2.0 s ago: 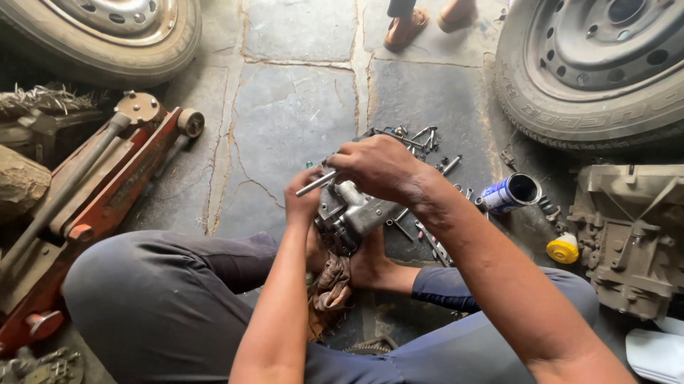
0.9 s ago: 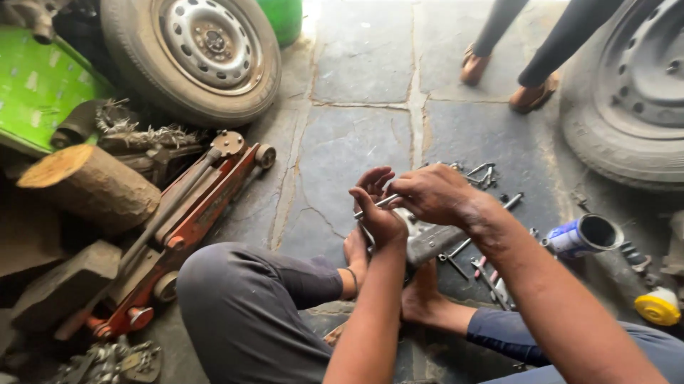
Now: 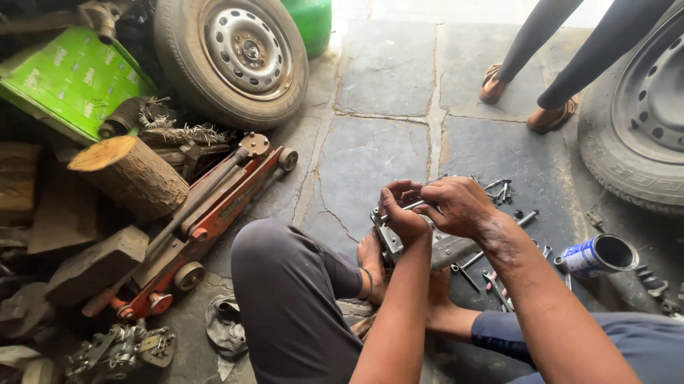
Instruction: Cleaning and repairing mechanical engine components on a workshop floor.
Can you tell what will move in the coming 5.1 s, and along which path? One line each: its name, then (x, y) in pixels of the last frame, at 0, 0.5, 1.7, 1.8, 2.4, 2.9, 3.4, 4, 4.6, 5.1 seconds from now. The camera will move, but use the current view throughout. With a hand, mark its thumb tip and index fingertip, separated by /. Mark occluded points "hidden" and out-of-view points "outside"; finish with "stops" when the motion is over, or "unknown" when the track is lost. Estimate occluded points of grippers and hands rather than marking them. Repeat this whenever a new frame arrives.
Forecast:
T-handle socket wrench: (413, 207) (413, 209) (407, 216) (408, 216) (410, 208) (405, 211) (408, 201) (406, 194) (442, 188) (445, 185)
left hand: (380, 192)/(403, 184) (386, 192)/(408, 186) (384, 198)/(400, 189) (384, 196)/(400, 185) (401, 195)/(420, 182) (399, 189)/(425, 188) (410, 182)/(436, 191) (416, 217)/(415, 202) (437, 204)/(449, 197) (439, 208)/(449, 201)
right hand: (420, 209)/(421, 201) (420, 212)/(424, 203) (415, 219)/(421, 215) (416, 218)/(424, 212) (413, 212)/(422, 211) (414, 212)/(426, 215) (419, 205)/(426, 211) (422, 198)/(427, 197) (471, 175)/(465, 173) (460, 192)/(462, 185)

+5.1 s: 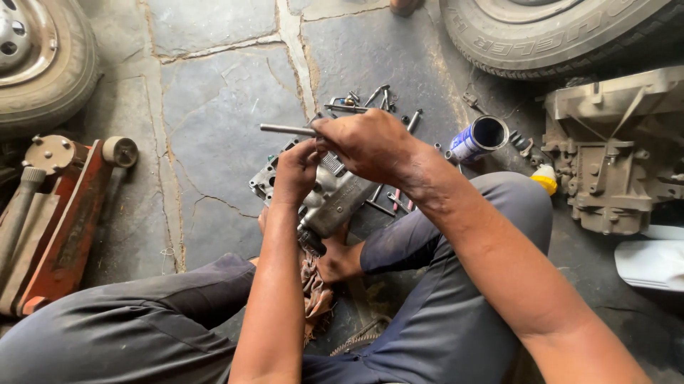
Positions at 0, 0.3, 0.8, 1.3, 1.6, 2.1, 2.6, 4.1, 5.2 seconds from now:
T-handle socket wrench: (308, 132) (318, 141) (314, 135) (310, 135) (309, 134) (307, 126) (306, 130) (332, 133) (326, 138)
left hand: (319, 155)/(326, 143) (278, 123)/(289, 100) (297, 89)/(326, 97) (288, 85)/(325, 103) (288, 89)/(323, 103) (285, 88)/(313, 98) (276, 84)/(314, 97) (297, 94)/(332, 110) (284, 98)/(318, 114)
right hand: (319, 145)/(318, 133) (328, 152)/(312, 141) (315, 154)/(303, 147) (310, 149)/(290, 138) (307, 151)/(290, 143) (301, 147)/(284, 135) (309, 159)/(294, 139) (418, 227)/(418, 212) (462, 210)/(464, 200)

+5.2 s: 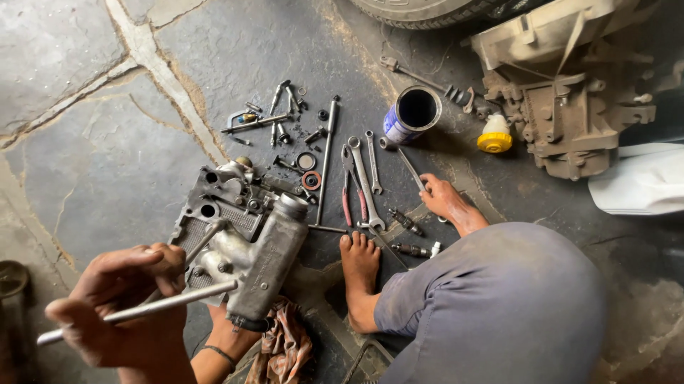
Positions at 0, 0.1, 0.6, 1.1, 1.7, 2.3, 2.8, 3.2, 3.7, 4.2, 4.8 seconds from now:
T-handle socket wrench: (171, 297) (166, 293) (138, 251) (116, 232) (126, 241) (132, 296) (121, 307) (127, 310) (131, 329) (140, 340) (154, 333)
long offset ring spanner: (409, 167) (412, 171) (513, 228) outside outside (350, 259) (254, 210) (263, 202) (284, 242) (313, 318) (325, 381)
left hand: (52, 312)/(148, 262) (52, 306)/(150, 261) (60, 242)/(94, 225) (12, 226)/(50, 189) (20, 237)/(70, 197) (30, 287)/(96, 257) (42, 291)/(106, 264) (46, 291)/(104, 262) outside/(83, 303) outside/(76, 319) (11, 293)/(95, 309)
right hand: (421, 193)/(420, 178) (427, 193)/(423, 181) (528, 212)/(522, 206) outside outside (357, 271)/(357, 256) (253, 220)/(255, 196) (272, 215)/(279, 157) (291, 242)/(333, 197) (313, 325)/(366, 301) (345, 383)/outside

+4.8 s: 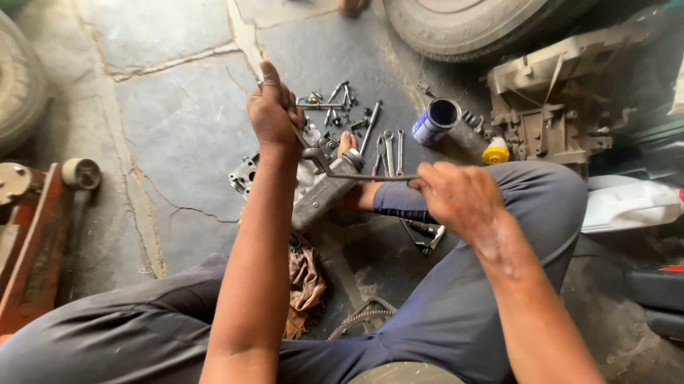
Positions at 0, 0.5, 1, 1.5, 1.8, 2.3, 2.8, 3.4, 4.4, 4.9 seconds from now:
T-handle socket wrench: (296, 131) (271, 116) (251, 111) (254, 112) (260, 116) (289, 128) (290, 127) (278, 125) (271, 133) (269, 138)
long offset ring spanner: (398, 178) (378, 96) (429, 110) (490, 106) (489, 103) (472, 120) (448, 103) (379, 42) hidden hidden
left hand: (258, 60)/(274, 101) (211, 73)/(246, 97) (177, 68)/(229, 95) (183, 102)/(230, 109) (195, 111)/(239, 115) (244, 126)/(279, 127) (232, 122)/(276, 131) (222, 118)/(268, 128) (204, 125)/(268, 129) (172, 149)/(245, 137)
right hand: (410, 180)/(428, 180) (393, 87)/(412, 78) (463, 90)/(468, 90) (510, 106)/(501, 122) (513, 109)/(500, 126) (496, 117)/(493, 123) (485, 85)/(490, 85) (401, 2)/outside unknown

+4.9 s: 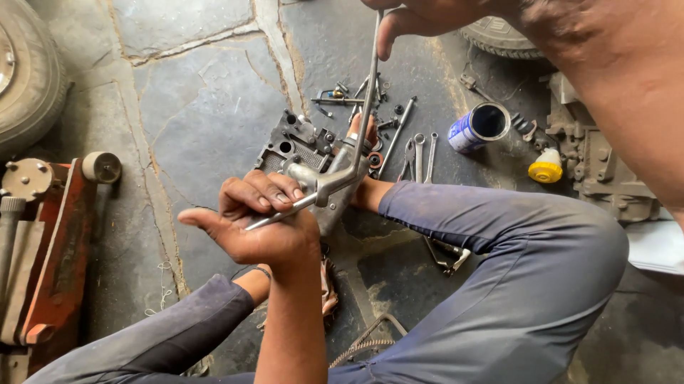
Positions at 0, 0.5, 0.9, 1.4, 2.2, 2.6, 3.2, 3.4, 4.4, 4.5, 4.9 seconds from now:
T-handle socket wrench: (286, 211) (278, 224) (256, 218) (255, 182) (238, 202) (230, 209) (410, 328) (445, 364) (591, 304) (602, 300) (645, 282)
long offset ring spanner: hidden (413, 156) (381, 246) (378, 214) (440, 236) (445, 245) (490, 288) (526, 298) (607, 316) (616, 318) (650, 325)
engine cylinder head with intake manifold: (312, 165) (312, 165) (309, 171) (285, 111) (288, 149) (288, 149) (288, 149) (288, 149) (288, 149) (288, 149) (282, 135)
left hand: (179, 229)/(259, 214) (199, 184)/(245, 214) (173, 156)/(228, 187) (192, 99)/(221, 142) (155, 115)/(190, 158) (152, 130)/(186, 171) (374, 227)/(389, 276) (415, 250)/(428, 309) (236, 194)/(248, 197) (241, 189)/(250, 193) (247, 166)/(258, 174)

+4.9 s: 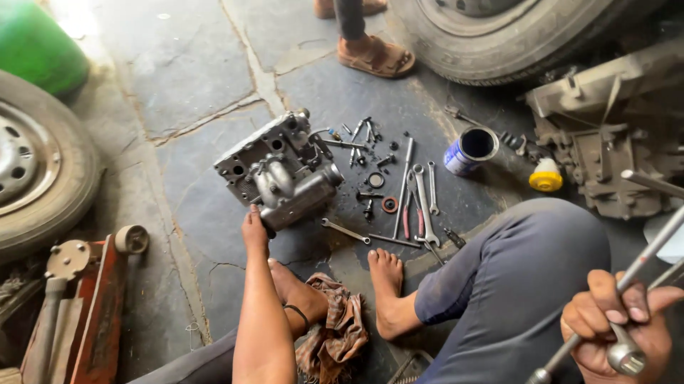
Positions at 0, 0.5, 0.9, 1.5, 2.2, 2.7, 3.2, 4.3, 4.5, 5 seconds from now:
T-handle socket wrench: (633, 272) (628, 286) (641, 301) (643, 304) (666, 295) outside (630, 309) (638, 297) (627, 302) (528, 250)
long offset ring spanner: (647, 315) (674, 291) outside outside outside outside (642, 339) (680, 315) (675, 316) (599, 264)
engine cylinder head with intake manifold: (280, 173) (308, 158) (321, 180) (381, 240) (359, 292) stops
left hand: (256, 205)/(267, 212) (253, 183)/(258, 191) (253, 206)/(263, 210) (308, 245)/(321, 249) (272, 232)/(278, 234) (174, 286)/(195, 251) (267, 278)/(269, 237) (535, 320)/(528, 307) (549, 332)/(520, 321) (513, 292)/(518, 257)
right hand: (679, 294)/(640, 326) (676, 313)/(635, 340) outside/(651, 355) outside/(652, 359) outside/(677, 342) outside (680, 307)/(648, 333) (674, 308)/(645, 328) (667, 305)/(639, 325) (550, 290)/(520, 302)

